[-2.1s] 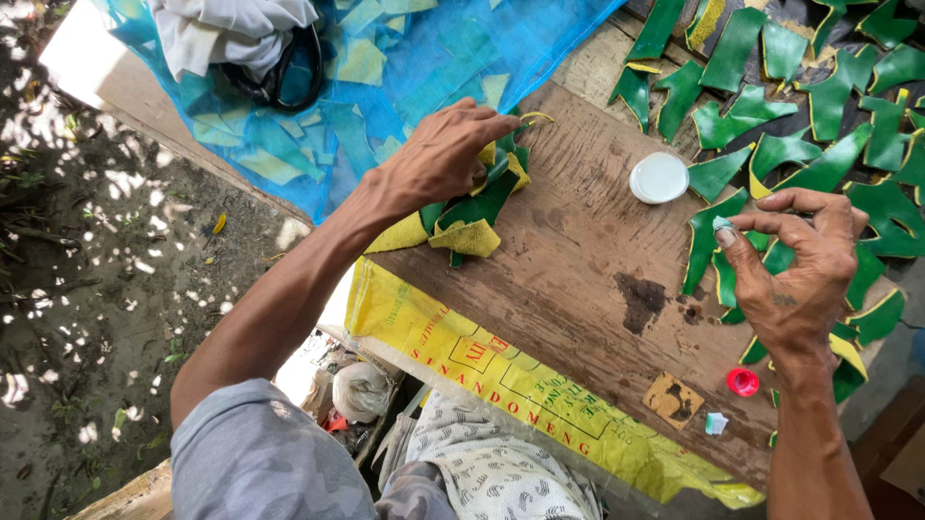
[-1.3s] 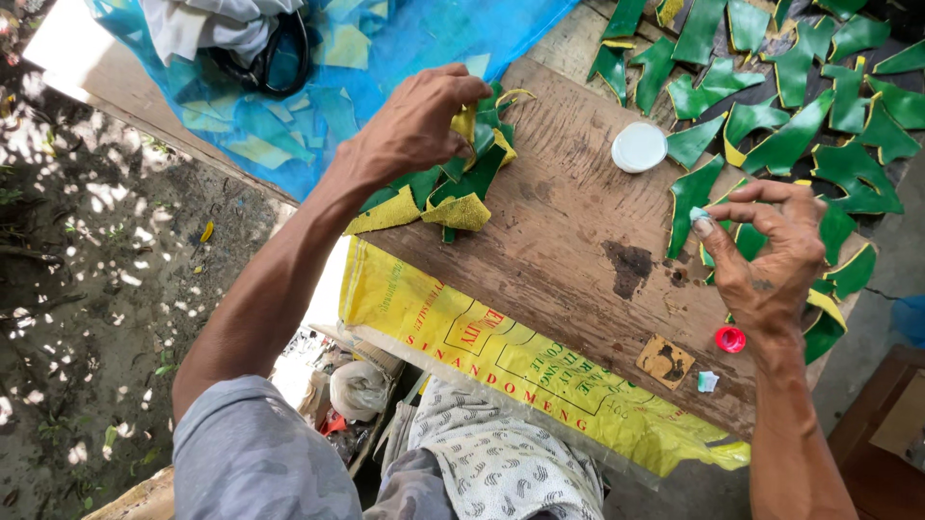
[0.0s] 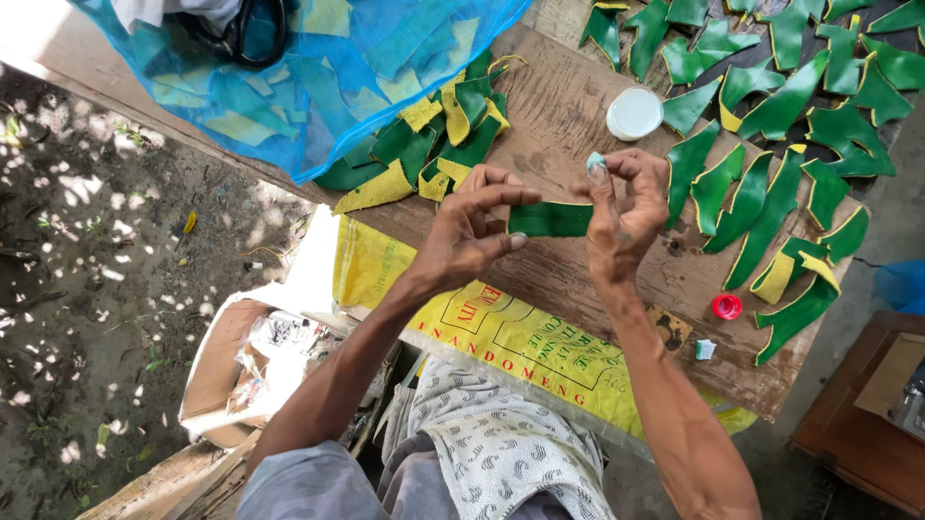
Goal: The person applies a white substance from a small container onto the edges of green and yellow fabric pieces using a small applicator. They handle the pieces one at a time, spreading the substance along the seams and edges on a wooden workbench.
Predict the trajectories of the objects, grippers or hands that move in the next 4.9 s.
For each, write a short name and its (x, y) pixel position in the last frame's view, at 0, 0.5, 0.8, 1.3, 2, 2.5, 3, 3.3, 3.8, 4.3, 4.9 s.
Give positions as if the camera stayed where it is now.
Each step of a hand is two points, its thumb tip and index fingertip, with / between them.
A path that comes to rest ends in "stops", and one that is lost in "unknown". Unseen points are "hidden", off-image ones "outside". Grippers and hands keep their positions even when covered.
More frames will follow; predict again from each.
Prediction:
small blue-stained cotton applicator: (596, 162) (577, 156) (559, 163) (576, 158) (567, 164) (590, 154) (566, 173) (574, 170) (579, 173) (578, 175) (654, 116)
rectangular green strip with yellow backing: (549, 220) (545, 236) (547, 228) (543, 230) (542, 238) (558, 243) (540, 232) stops
left hand: (521, 245)/(538, 199) (512, 238)/(538, 201) (556, 243)/(561, 218) (539, 217)/(546, 234) (533, 178)/(539, 182) (549, 247)/(541, 235) (535, 229)/(512, 215) (543, 261)/(554, 212) (540, 276)/(565, 235) (530, 284)/(541, 232) (525, 277)/(544, 228)
right hand: (597, 167)/(603, 168) (579, 160)/(590, 161) (559, 169)/(569, 168) (576, 162)/(585, 166) (566, 166)/(575, 172) (592, 159)/(602, 161) (566, 176)/(574, 171) (576, 177)/(581, 168) (582, 178)/(586, 169) (581, 179)/(584, 170) (655, 124)/(664, 122)

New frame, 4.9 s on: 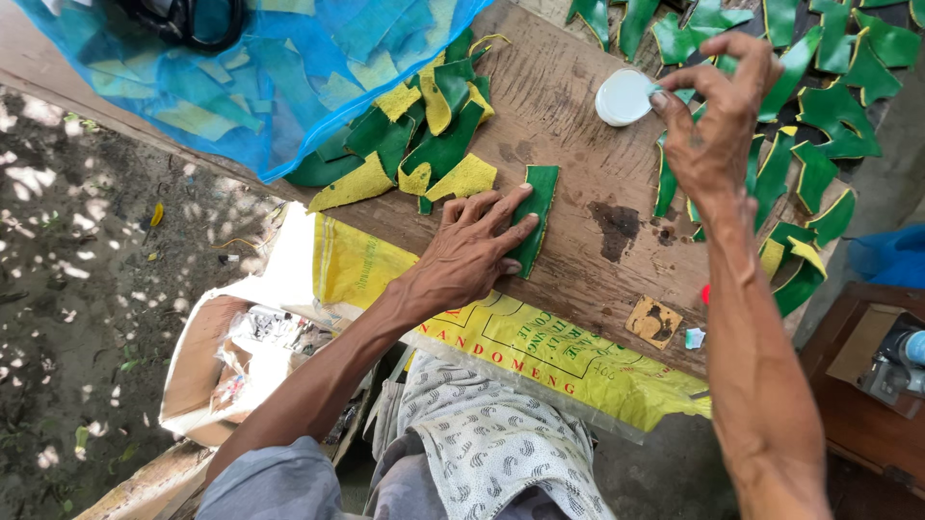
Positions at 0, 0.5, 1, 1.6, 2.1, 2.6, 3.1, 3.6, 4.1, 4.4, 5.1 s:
small blue-stained cotton applicator: (653, 92) (630, 95) (630, 90) (584, 136) (548, 167) (556, 165) (547, 182) (543, 167) (535, 160) (527, 192) (532, 210)
left hand: (512, 272)/(533, 219) (511, 273)/(531, 219) (511, 273)/(534, 216) (513, 276)/(533, 217) (513, 278)/(531, 217) (513, 275)/(526, 226) (515, 274)/(523, 228) (517, 271)/(520, 231) (514, 273)/(520, 232) (513, 273)/(518, 230) (506, 263)/(514, 240)
right hand: (653, 102)/(663, 100) (631, 105)/(635, 99) (643, 109)/(646, 100) (596, 145)/(605, 139) (554, 177)/(562, 175) (559, 174)/(570, 175) (552, 184)/(560, 182) (547, 178)/(558, 181) (539, 169)/(546, 163) (532, 197)/(540, 190) (536, 218)/(544, 216)

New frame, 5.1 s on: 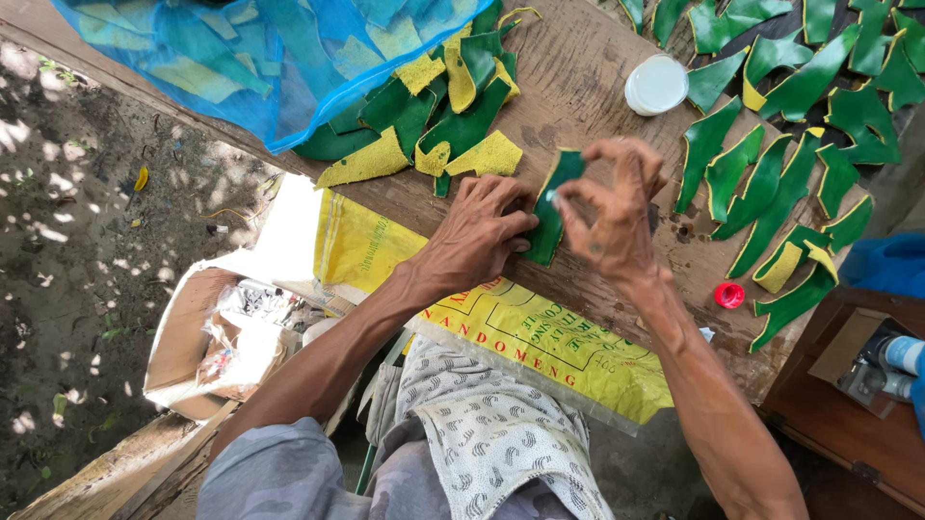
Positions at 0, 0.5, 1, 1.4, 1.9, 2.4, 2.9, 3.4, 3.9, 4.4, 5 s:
small blue-stained cotton applicator: (552, 196) (568, 157) (553, 224) (548, 245) (543, 260) (542, 244) (552, 206) (524, 259) (529, 263) (550, 264) (545, 252)
left hand: (523, 251)/(533, 227) (518, 250)/(531, 220) (522, 251)/(544, 189) (515, 249)/(547, 203) (514, 247)/(550, 194) (508, 249)/(543, 169) (506, 245)/(544, 172) (500, 242)/(547, 176) (500, 252)/(544, 173) (501, 254)/(547, 169) (502, 253)/(546, 162)
right hand: (556, 205)/(564, 203) (572, 166)/(581, 160) (556, 227)/(563, 223) (556, 243)/(562, 244) (553, 274)/(556, 266) (544, 251)/(549, 245) (551, 218)/(561, 213) (548, 259)/(537, 256) (560, 262)/(539, 261) (570, 271)/(554, 269) (555, 254)/(560, 254)

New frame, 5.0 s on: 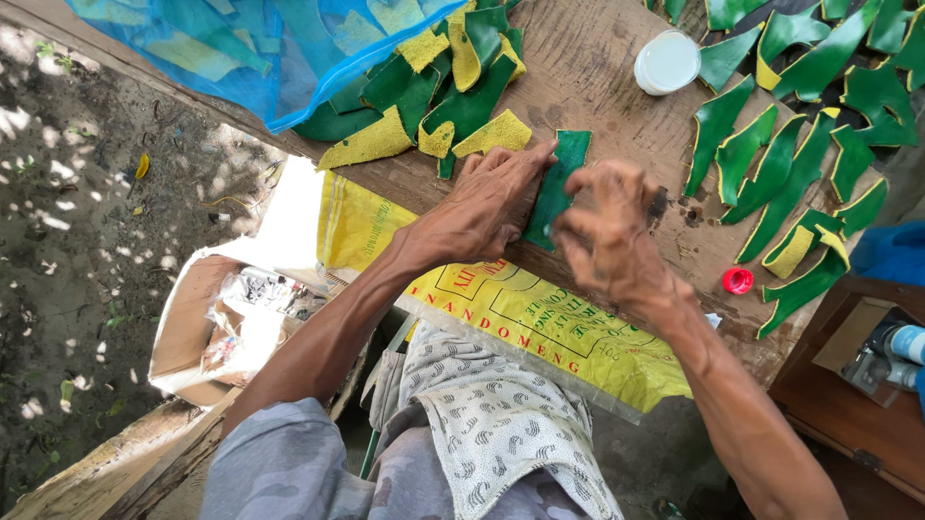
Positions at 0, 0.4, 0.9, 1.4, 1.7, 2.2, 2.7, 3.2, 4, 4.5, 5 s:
small blue-stained cotton applicator: (549, 231) (538, 231) (580, 202) (578, 136) (588, 116) (583, 124) (565, 123) (568, 134) (558, 201) (561, 240) (633, 228)
rectangular green strip with yellow backing: (556, 189) (557, 187) (554, 190) (556, 190) (557, 188) (557, 188) (555, 191) (554, 189) (555, 195) (559, 193) (574, 182)
left hand: (505, 232)/(552, 137) (502, 237)/(549, 135) (498, 237)/(548, 140) (506, 240)/(548, 191) (507, 238)/(547, 200) (507, 242)/(547, 198) (508, 244)/(546, 202) (507, 243)/(544, 200) (501, 241)/(557, 167) (508, 233)/(557, 180) (558, 145)/(567, 115)
right hand: (559, 234)/(564, 233) (554, 228)/(558, 231) (577, 223)/(585, 219) (583, 145)/(594, 145) (592, 130)/(600, 131) (585, 133)/(593, 134) (567, 126)/(578, 125) (569, 141)/(582, 139) (568, 215)/(569, 203) (558, 256)/(565, 248) (637, 235)/(646, 226)

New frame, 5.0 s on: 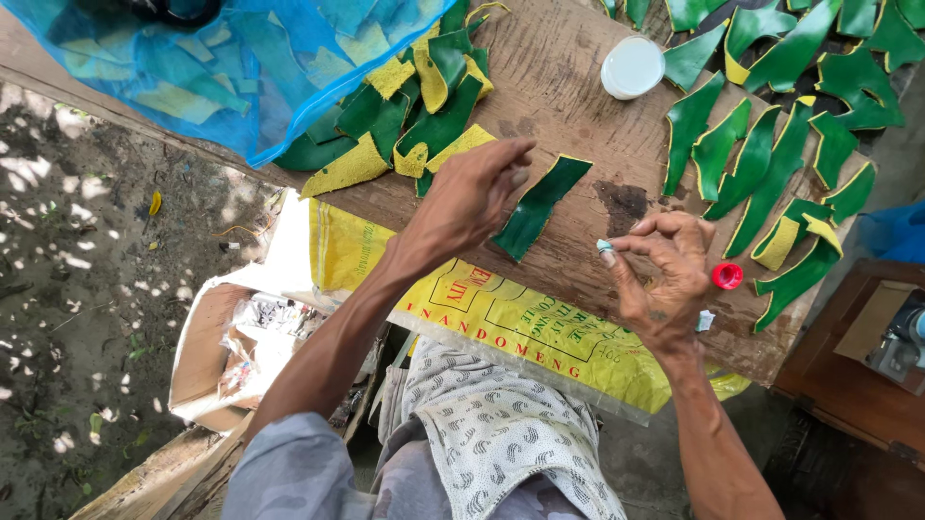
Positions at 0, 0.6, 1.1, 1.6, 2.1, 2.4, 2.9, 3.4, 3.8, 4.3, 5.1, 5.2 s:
small blue-stained cotton applicator: (603, 246) (624, 226) (769, 87) (740, 39) (713, 5) outside outside (623, 89) (621, 116) (626, 125) (536, 142) (518, 141)
rectangular green strip with yellow backing: (541, 207) (534, 206) outside hidden hidden hidden hidden hidden hidden hidden hidden hidden
irregular green piece with thin yellow tail: (451, 48) (451, 48) (451, 48) (451, 48) (451, 48) (451, 48) (451, 48) (451, 48) (451, 48) (439, 25) (453, 22) (453, 23)
long angular green piece with yellow backing: (442, 118) (442, 118) (442, 118) (442, 118) (442, 118) (442, 118) (442, 118) (442, 118) (442, 118) (442, 99) (478, 109) (481, 113)
left hand: (521, 174)/(528, 146) (550, 150)/(553, 155) outside outside outside outside outside (431, 112)/(423, 90) (442, 106)/(408, 86) (425, 75)/(423, 73) (442, 49)/(440, 12) (441, 60)/(437, 26)
right hand: (607, 251)/(614, 242) (629, 236)/(637, 223) (769, 101)/(790, 82) (745, 51)/(759, 29) (717, 15)/outside (706, 10)/outside (710, 16)/(720, 5) (636, 105)/(643, 95) (632, 133)/(638, 125) (633, 135)/(643, 131) (551, 149)/(546, 134) (537, 148)/(530, 130)

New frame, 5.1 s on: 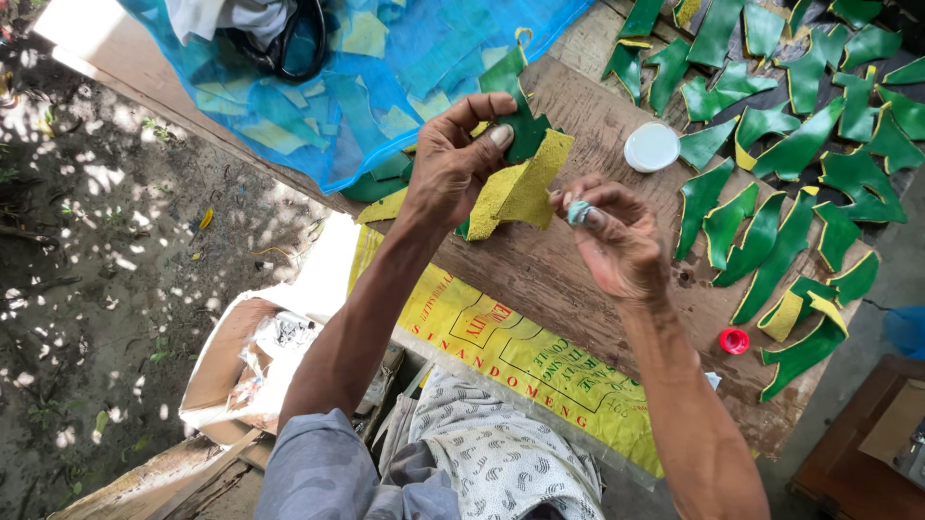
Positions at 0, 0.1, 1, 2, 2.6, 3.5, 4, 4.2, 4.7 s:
small blue-stained cotton applicator: (577, 212) (560, 210) (605, 148) (665, 178) (686, 203) (698, 206) (701, 217) (717, 211) (718, 220)
irregular green piece with thin yellow tail: (513, 111) (512, 112) (601, 220) (663, 252) (659, 265) (666, 271) (664, 276) (670, 271) (581, 230)
long angular green piece with yellow backing: (526, 181) (528, 184) (500, 164) stops
left hand: (506, 133)/(507, 105) (502, 140)/(503, 114) (576, 235)/(587, 197) (633, 285)/(655, 243) (647, 273)/(663, 237) (636, 293)/(660, 261) (645, 291)/(665, 256) (650, 290)/(668, 261) (570, 215)/(574, 201)
right hand: (589, 220)/(586, 207) (576, 217)/(571, 202) (616, 152)/(603, 159) (674, 187)/(661, 183) (695, 216)/(690, 206) (703, 224)/(701, 213) (707, 232)/(708, 222) (729, 221)/(725, 214) (725, 228)/(728, 225)

